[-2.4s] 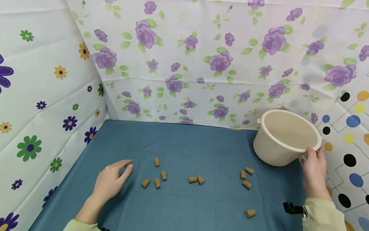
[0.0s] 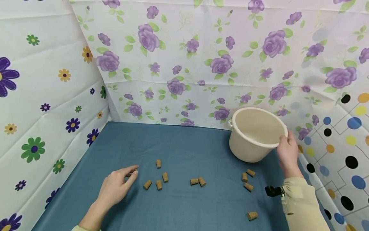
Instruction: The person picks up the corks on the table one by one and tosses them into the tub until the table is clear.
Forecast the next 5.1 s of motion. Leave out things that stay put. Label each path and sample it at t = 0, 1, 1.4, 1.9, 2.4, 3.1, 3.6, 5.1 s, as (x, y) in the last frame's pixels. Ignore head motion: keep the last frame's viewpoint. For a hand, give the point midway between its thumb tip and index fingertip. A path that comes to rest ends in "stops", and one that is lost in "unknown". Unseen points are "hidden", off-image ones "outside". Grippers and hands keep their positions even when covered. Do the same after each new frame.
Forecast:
cream plastic tub: (257, 135) (234, 138) (224, 140) (217, 141) (209, 142) (204, 144) (199, 145) (199, 145)
left hand: (139, 167) (143, 168) (145, 169) (146, 170) (146, 174) (148, 177) (148, 179) (149, 185)
right hand: (281, 130) (258, 127) (247, 126) (240, 126) (233, 127) unknown

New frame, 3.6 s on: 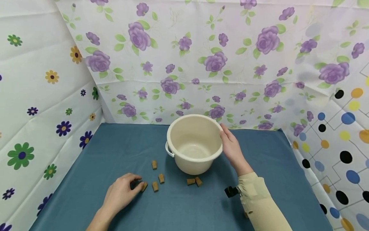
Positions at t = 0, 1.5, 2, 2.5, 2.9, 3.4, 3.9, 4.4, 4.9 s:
brown cork: (144, 186) (144, 185) (144, 185) (145, 186) (144, 186) (143, 183) (145, 177) (149, 168) (155, 160)
left hand: (144, 180) (144, 187) (143, 189) (143, 190) (142, 190) (143, 186) (145, 180) (148, 170) (154, 162)

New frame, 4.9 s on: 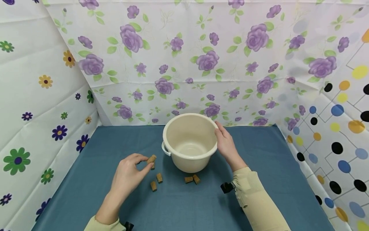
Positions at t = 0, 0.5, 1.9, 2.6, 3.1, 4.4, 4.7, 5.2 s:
brown cork: (152, 159) (159, 151) (182, 140) (196, 140) (201, 138) hidden hidden hidden
left hand: (151, 162) (158, 153) (180, 142) (194, 142) (198, 141) (200, 136) (199, 136) (195, 137)

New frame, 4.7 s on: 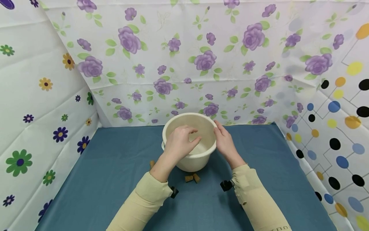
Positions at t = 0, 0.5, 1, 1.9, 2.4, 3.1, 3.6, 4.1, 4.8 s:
left hand: (197, 135) (194, 136) (192, 135) (179, 143) (168, 154) (154, 176) (152, 184) stops

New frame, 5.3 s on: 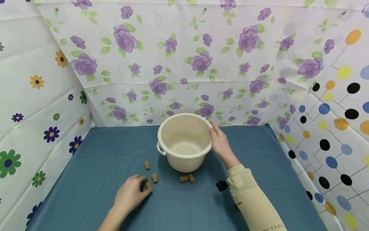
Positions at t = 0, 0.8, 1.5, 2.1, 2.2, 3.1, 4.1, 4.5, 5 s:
brown cork: (149, 185) (148, 186) (150, 183) (152, 178) (152, 178) (154, 174) (155, 170) (156, 169) (157, 166)
left hand: (149, 183) (149, 187) (150, 184) (153, 178) (153, 178) (154, 175) (155, 170) (156, 169) (157, 167)

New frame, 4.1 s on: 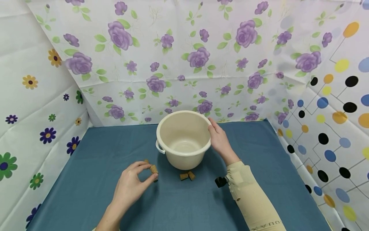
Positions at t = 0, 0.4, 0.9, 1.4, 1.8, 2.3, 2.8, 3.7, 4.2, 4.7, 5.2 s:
brown cork: (154, 169) (155, 168) (156, 165) (160, 161) (162, 156) (167, 152) (169, 149) (176, 139) (180, 136) (184, 134) (186, 134)
left hand: (155, 169) (155, 168) (156, 165) (160, 162) (162, 157) (167, 153) (169, 150) (176, 140) (180, 137) (184, 136) (186, 134)

